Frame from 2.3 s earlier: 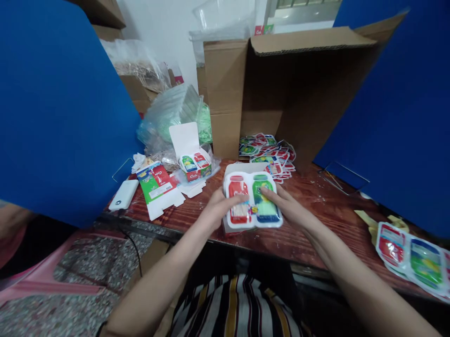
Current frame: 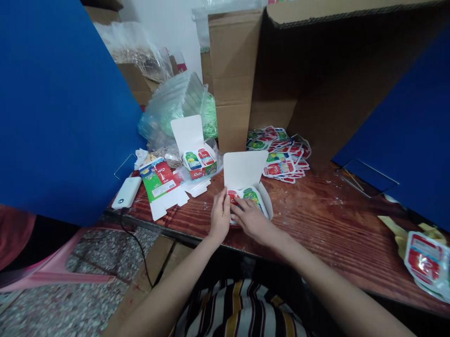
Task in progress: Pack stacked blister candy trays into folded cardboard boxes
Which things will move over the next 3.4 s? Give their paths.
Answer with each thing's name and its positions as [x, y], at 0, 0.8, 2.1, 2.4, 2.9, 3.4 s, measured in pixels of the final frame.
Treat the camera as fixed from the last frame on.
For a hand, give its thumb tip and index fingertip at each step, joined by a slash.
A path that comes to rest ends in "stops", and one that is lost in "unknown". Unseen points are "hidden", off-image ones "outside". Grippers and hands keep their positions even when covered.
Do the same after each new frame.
Cola-Sprite display box: [247, 191] [244, 194] [246, 206] stops
left hand: [228, 198]/[228, 188] [233, 195]/[234, 195] [225, 203]/[233, 197] [228, 218]/[236, 207] [236, 226]/[240, 214] [234, 232]/[244, 220]
right hand: [233, 215]/[228, 205] [264, 210]/[263, 192] [261, 225]/[249, 201] [259, 235]/[249, 209] [259, 225]/[248, 210] [260, 234]/[248, 214]

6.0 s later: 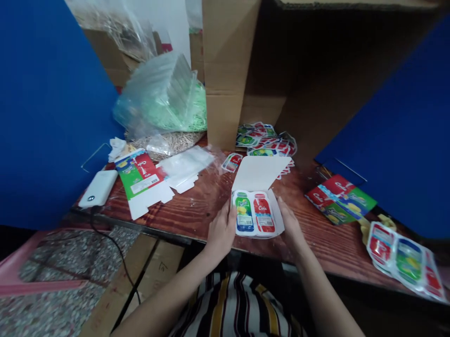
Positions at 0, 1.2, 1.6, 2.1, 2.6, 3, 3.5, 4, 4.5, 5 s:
Cola-Sprite display box filled with candy: [255, 206] [260, 214] [257, 214] [256, 218] [254, 213] [255, 214] [251, 214] [356, 191] [348, 192] [348, 192]
clear plastic bag: [210, 168] [210, 168] [210, 168] [210, 168] [210, 168] [210, 168] [210, 168] [210, 168] [208, 171] [151, 156]
left hand: [232, 208]/[232, 199] [237, 201]/[242, 197] [233, 214]/[245, 207] [245, 244]/[246, 222] [245, 236]/[249, 223] [240, 241]/[249, 228] [240, 237]/[245, 226] [267, 223]/[277, 217] [197, 187]/[193, 179] [132, 157]/[137, 159]
right hand: [277, 198]/[268, 192] [270, 210]/[263, 198] [273, 241]/[262, 212] [266, 247]/[260, 216] [267, 238]/[259, 218] [268, 244]/[257, 228] [277, 221]/[274, 207] [392, 207]/[397, 196] unknown

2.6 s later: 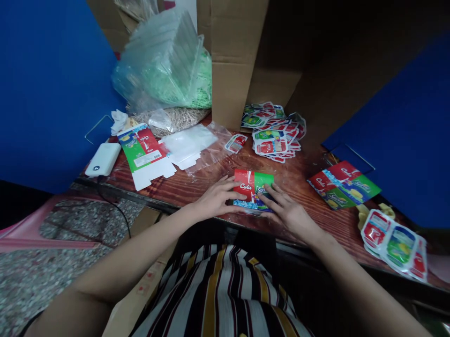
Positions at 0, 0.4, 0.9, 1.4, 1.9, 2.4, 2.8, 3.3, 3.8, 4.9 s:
Cola-Sprite display box filled with candy: [253, 192] [254, 194] [250, 194] [359, 175] [353, 177] stops
Cola-Sprite folding carton: [145, 154] [145, 154] [145, 154] [145, 154] [145, 154] [145, 154] [145, 154] [145, 154] [145, 154] [125, 134]
clear plastic bag: [212, 154] [212, 154] [212, 154] [212, 154] [210, 149] [151, 128] [147, 129] [191, 136] [194, 136] [191, 140]
left hand: [242, 211]/[247, 200] [237, 215]/[247, 204] [238, 212]/[244, 202] [265, 199]/[276, 194] [198, 165]/[195, 158] [133, 129]/[137, 131] [141, 142]/[144, 141] [195, 134]/[196, 130] [206, 133]/[203, 129] [121, 130]/[105, 132]
right hand: [264, 215]/[257, 196] [264, 221]/[255, 205] [275, 200]/[273, 187] [398, 189]/[405, 180] unknown

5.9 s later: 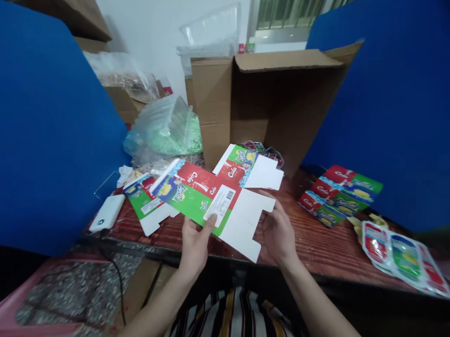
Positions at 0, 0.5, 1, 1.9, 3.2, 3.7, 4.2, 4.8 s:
Cola-Sprite folding carton: [218, 197] [291, 237] [291, 257] [289, 245] [267, 256] [264, 259] [262, 262] [261, 271]
left hand: [214, 213]/[202, 201] [244, 249]/[267, 319] [264, 258]/[263, 226] [266, 307]/[251, 244] [239, 248]/[232, 230] [252, 257]/[254, 245] [247, 249]/[247, 250] [245, 254]/[243, 238]
right hand: [265, 208]/[261, 195] [319, 237]/[325, 227] [328, 220]/[336, 213] [341, 271]/[347, 274] [289, 258]/[327, 241] [278, 248]/[290, 224] [270, 251]/[276, 228] [260, 255]/[257, 232]

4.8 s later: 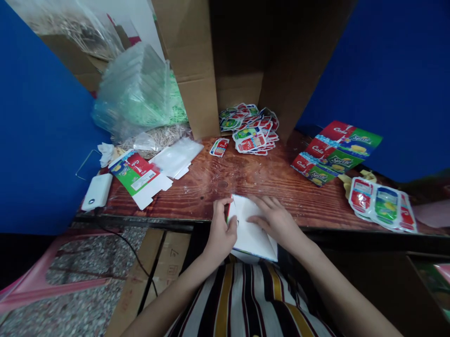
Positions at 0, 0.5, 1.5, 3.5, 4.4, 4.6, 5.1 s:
Cola-Sprite folding carton: [251, 229] [253, 229] hidden [175, 148] stops
Cola-Sprite folding carton: [139, 177] [139, 177] [139, 177] [123, 168] [172, 190] [222, 202] [259, 211]
left hand: [234, 217]/[233, 203] [234, 215]/[233, 202] [192, 180]/[207, 186] [107, 166]/[106, 168] [48, 224]/outside [165, 205]/[129, 168] [237, 197]/[234, 183]

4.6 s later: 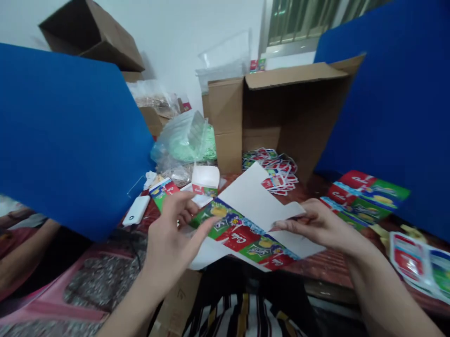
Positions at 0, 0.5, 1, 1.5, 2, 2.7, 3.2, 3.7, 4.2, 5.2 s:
Cola-Sprite folding carton: [250, 229] [287, 248] [286, 254] [324, 285] [280, 264] [266, 254] [255, 248] [255, 253] [255, 258] [255, 261]
left hand: [214, 221]/[198, 194] [259, 231]/[256, 217] [266, 304]/[260, 253] outside/[264, 275] [262, 270]/[244, 257] [242, 257]/[243, 250] [233, 254]/[238, 233] [234, 254]/[236, 230] [240, 262]/[243, 244] [236, 254]/[236, 238]
right hand: [279, 230]/[273, 232] [301, 220]/[296, 218] [313, 257]/[302, 256] [372, 316]/[380, 309] [316, 269]/[303, 248] [284, 261]/[308, 241] [271, 261]/[269, 248] [265, 244]/[267, 228] [262, 248]/[264, 227] [253, 254]/[251, 228]

